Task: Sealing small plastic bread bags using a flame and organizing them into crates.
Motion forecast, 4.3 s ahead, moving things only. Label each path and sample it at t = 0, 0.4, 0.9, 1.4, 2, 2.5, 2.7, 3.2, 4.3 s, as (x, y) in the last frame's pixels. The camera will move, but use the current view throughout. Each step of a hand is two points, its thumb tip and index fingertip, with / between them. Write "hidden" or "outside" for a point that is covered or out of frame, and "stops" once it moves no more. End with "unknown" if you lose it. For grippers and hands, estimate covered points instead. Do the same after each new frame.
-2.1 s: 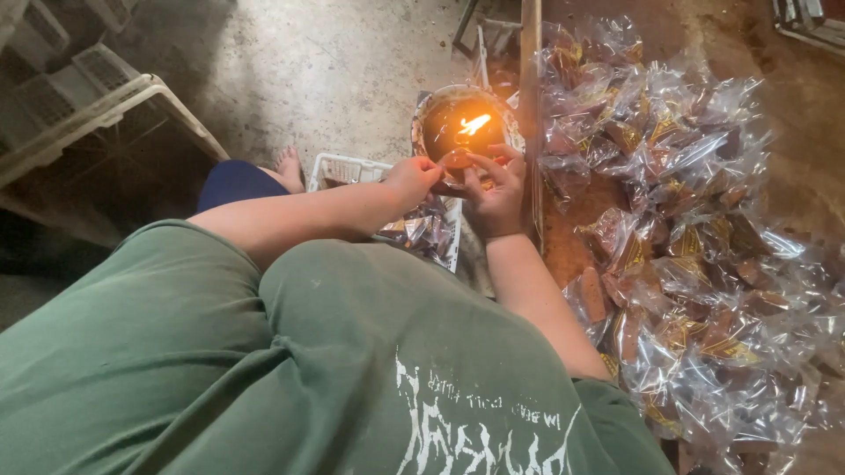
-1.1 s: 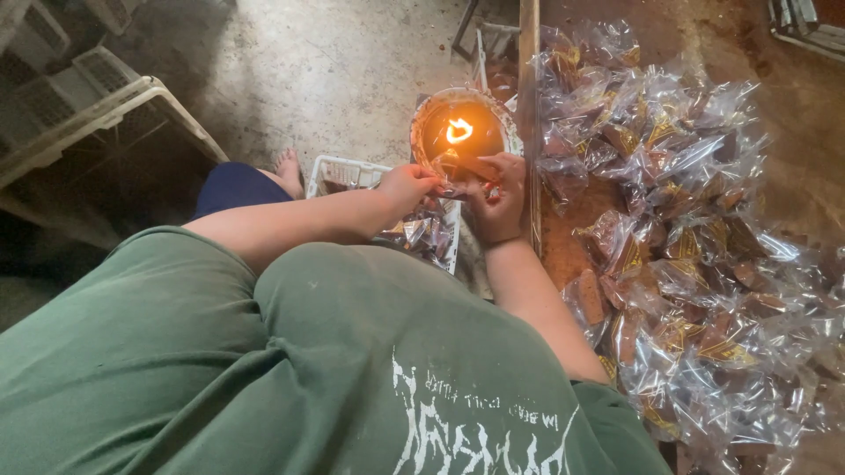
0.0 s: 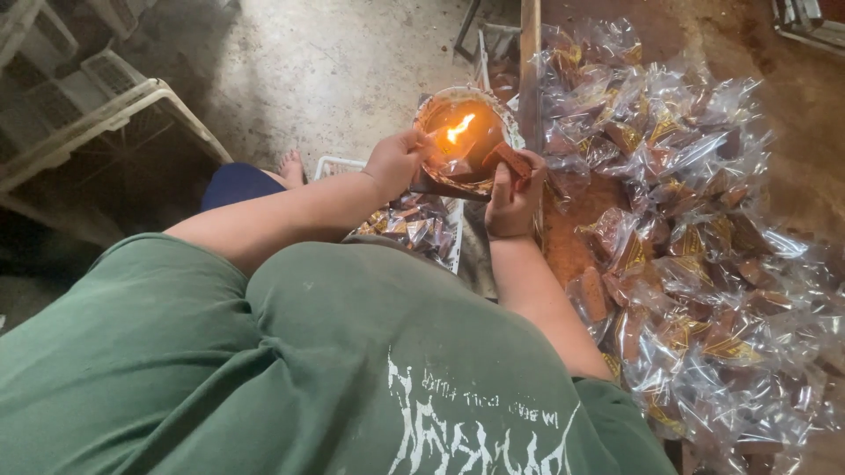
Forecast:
clear plastic bag: (446, 156) (513, 86) (526, 65) (517, 64) outside hidden hidden hidden hidden
brown bread slice: (510, 161) (527, 159) (532, 158) (530, 157) (524, 157) (510, 164) (484, 190) hidden hidden
small clear bag of bread: hidden hidden hidden hidden hidden hidden hidden (700, 152) (514, 182)
left hand: (427, 154)/(434, 150) (493, 80)/(495, 85) (507, 59)/(509, 64) (502, 56)/(504, 61) outside (19, 183)/(24, 180) (55, 244)/(55, 245) (233, 217)/(213, 238) (433, 227)/(447, 158)
right hand: (502, 165)/(514, 155) (526, 165)/(532, 157) (531, 163)/(539, 155) (530, 162)/(538, 153) (525, 161)/(530, 154) (499, 158)/(511, 145) (482, 173)/(479, 166) (718, 139)/(718, 127) (528, 158)/(511, 176)

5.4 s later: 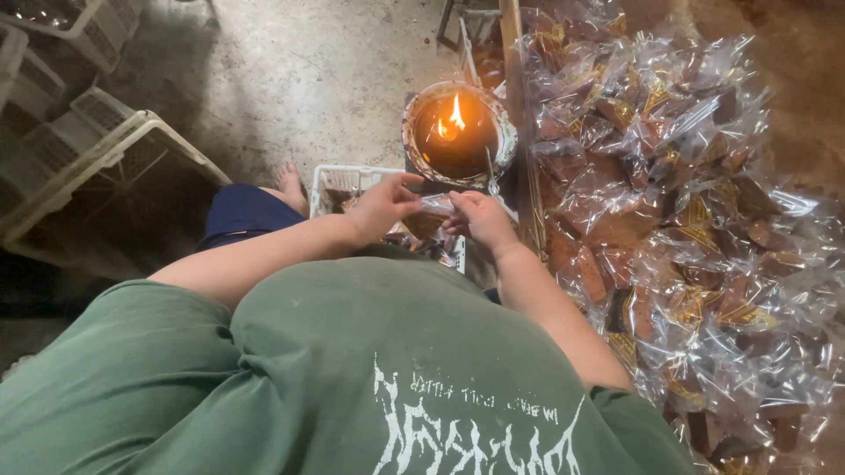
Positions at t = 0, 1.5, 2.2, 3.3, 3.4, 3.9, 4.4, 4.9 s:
small clear bag of bread: (428, 215) (408, 226) (429, 204) (427, 207) (425, 205) (434, 211) (438, 170) (451, 203)
left hand: (425, 218)/(425, 190) (424, 207)/(418, 209) (425, 187)/(442, 202) (421, 196)/(419, 196) (415, 187)/(413, 188) (438, 239)/(437, 220) (445, 176)/(446, 193) (448, 221)/(447, 207)
right hand: (446, 196)/(447, 202) (488, 175)/(492, 171) (457, 203)/(473, 200) (454, 199)/(450, 179) (448, 207)/(450, 198) (463, 189)/(464, 176) (508, 168)/(498, 166) (465, 184)/(465, 185)

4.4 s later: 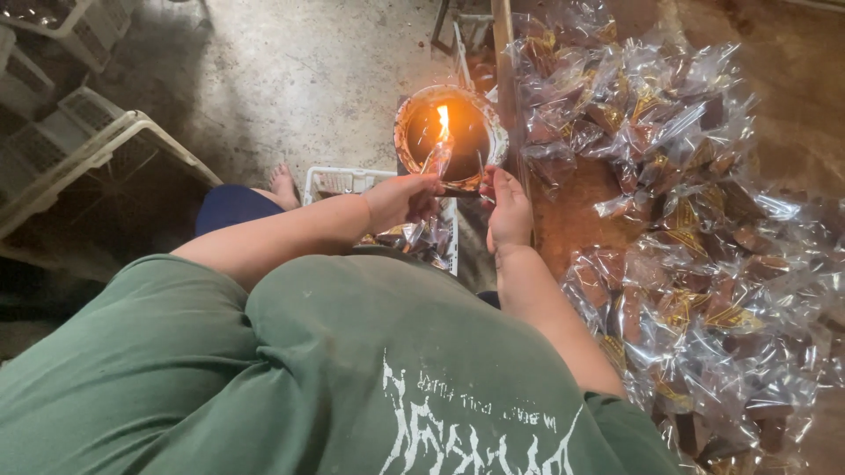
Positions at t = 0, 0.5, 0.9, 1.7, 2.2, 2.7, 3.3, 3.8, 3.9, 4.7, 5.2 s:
small clear bag of bread: (432, 172) (444, 205) (417, 227) hidden hidden hidden hidden hidden hidden hidden hidden
small clear bag of bread: hidden hidden hidden (522, 177) (415, 214) (422, 216) (436, 194) (438, 176) (442, 194) hidden hidden
left hand: (439, 178)/(440, 195) (441, 222)/(440, 209) (423, 214)/(426, 206) (409, 201)/(414, 194) (409, 211)/(412, 199) (424, 226)/(427, 192) (429, 214)/(429, 212) (439, 194)/(437, 204) (440, 214)/(439, 209) (301, 202)/(280, 186) (240, 217)/(223, 201)
right hand: (501, 171)/(491, 169) (458, 186)/(458, 187) (450, 196)/(453, 196) (523, 157)/(535, 163) (442, 199)/(461, 168) (436, 199)/(436, 206) (492, 172)/(482, 169) (467, 175)/(457, 178) (456, 184)/(452, 185) (432, 203)/(431, 216) (686, 242)/(723, 229)

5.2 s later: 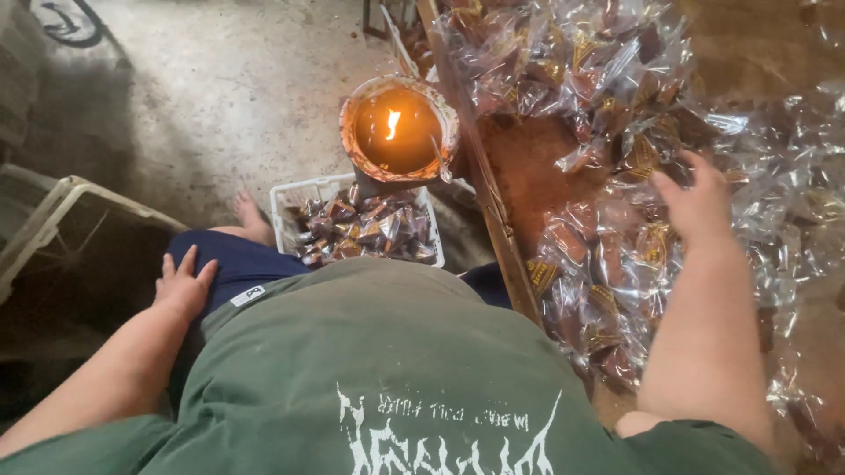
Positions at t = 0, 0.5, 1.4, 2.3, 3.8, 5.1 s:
small clear bag of bread: hidden hidden (585, 155) (381, 218) (387, 174) hidden
left hand: (215, 259)/(193, 246) (215, 265)/(190, 256) (218, 251)/(198, 243) (383, 221)/(375, 192) (395, 164)/(398, 187) (390, 222)/(384, 183)
right hand: (650, 177)/(682, 155) (685, 216)/(715, 209) (567, 175)/(581, 148) (425, 211)/(427, 178) (442, 175)/(431, 175) (423, 191)/(415, 182)

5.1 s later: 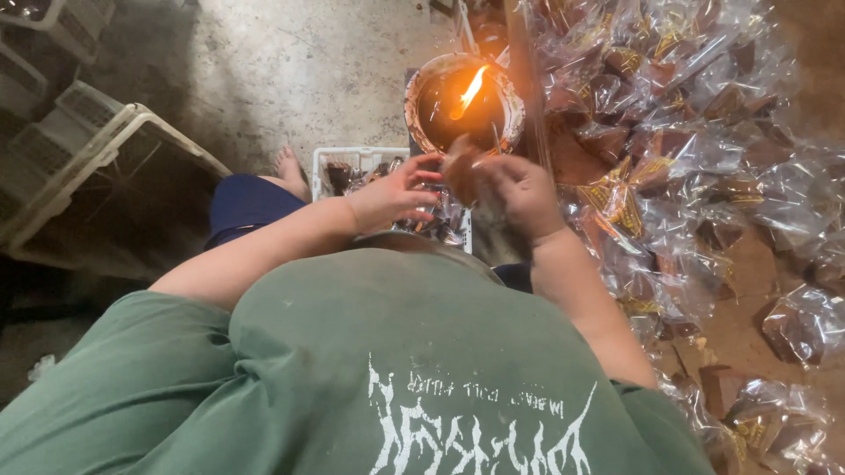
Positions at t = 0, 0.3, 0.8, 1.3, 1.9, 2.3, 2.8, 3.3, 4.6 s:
small clear bag of bread: (462, 172) (441, 191) (434, 186) (441, 193) (449, 175) (447, 157) (444, 196) hidden hidden
small clear bag of bread: hidden hidden hidden hidden hidden hidden hidden (639, 171) (441, 196)
left hand: (437, 198)/(437, 158) (439, 200)/(438, 183) (431, 181)/(428, 177) (440, 197)/(438, 170) (449, 192)/(444, 193) (448, 158)/(450, 185) (443, 197)/(438, 172) (406, 177)/(389, 166) (435, 191)/(432, 174)
right hand: (480, 172)/(474, 162) (469, 176)/(499, 128) (461, 180)/(473, 146) (460, 181)/(463, 188) (505, 149)/(497, 143) (488, 154)/(476, 155) (448, 185)/(451, 212) (581, 205)/(603, 186) (465, 182)/(467, 189)

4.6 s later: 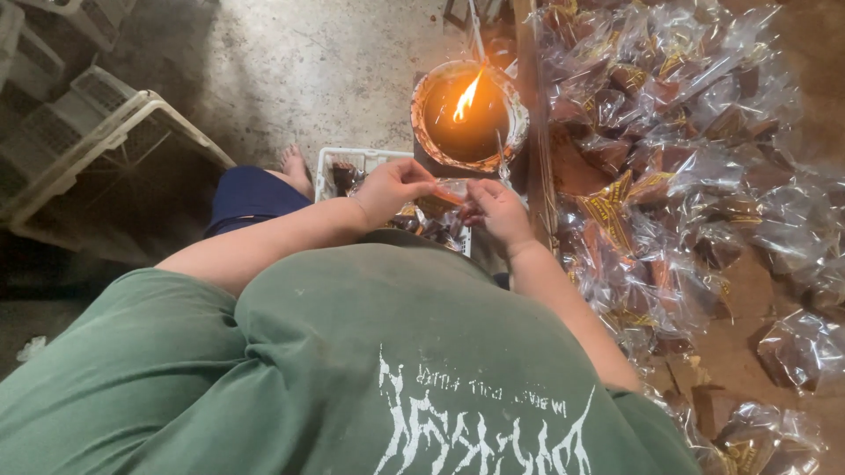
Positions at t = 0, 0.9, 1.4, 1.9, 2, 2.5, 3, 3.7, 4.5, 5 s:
small clear bag of bread: (441, 198) (440, 146) (453, 188) (418, 207) hidden hidden hidden hidden hidden hidden
small clear bag of bread: hidden hidden hidden hidden hidden (611, 169) (439, 195) (434, 215) (448, 210) (441, 152)
left hand: (436, 192)/(434, 176) (445, 150)/(447, 176) (445, 202)/(440, 172) (407, 179)/(410, 180) (411, 184)/(399, 171) (432, 204)/(438, 183) (444, 211)/(439, 185) (456, 220)/(449, 212) (454, 228)/(449, 207) (449, 157)/(451, 174)
right hand: (466, 186)/(467, 193) (509, 162)/(499, 157) (477, 177)/(473, 182) (540, 183)/(549, 172) (567, 208)/(572, 188) (626, 164)/(634, 170) (467, 194)/(497, 153) (463, 198)/(468, 169) (464, 185)/(460, 176) (514, 166)/(503, 164)

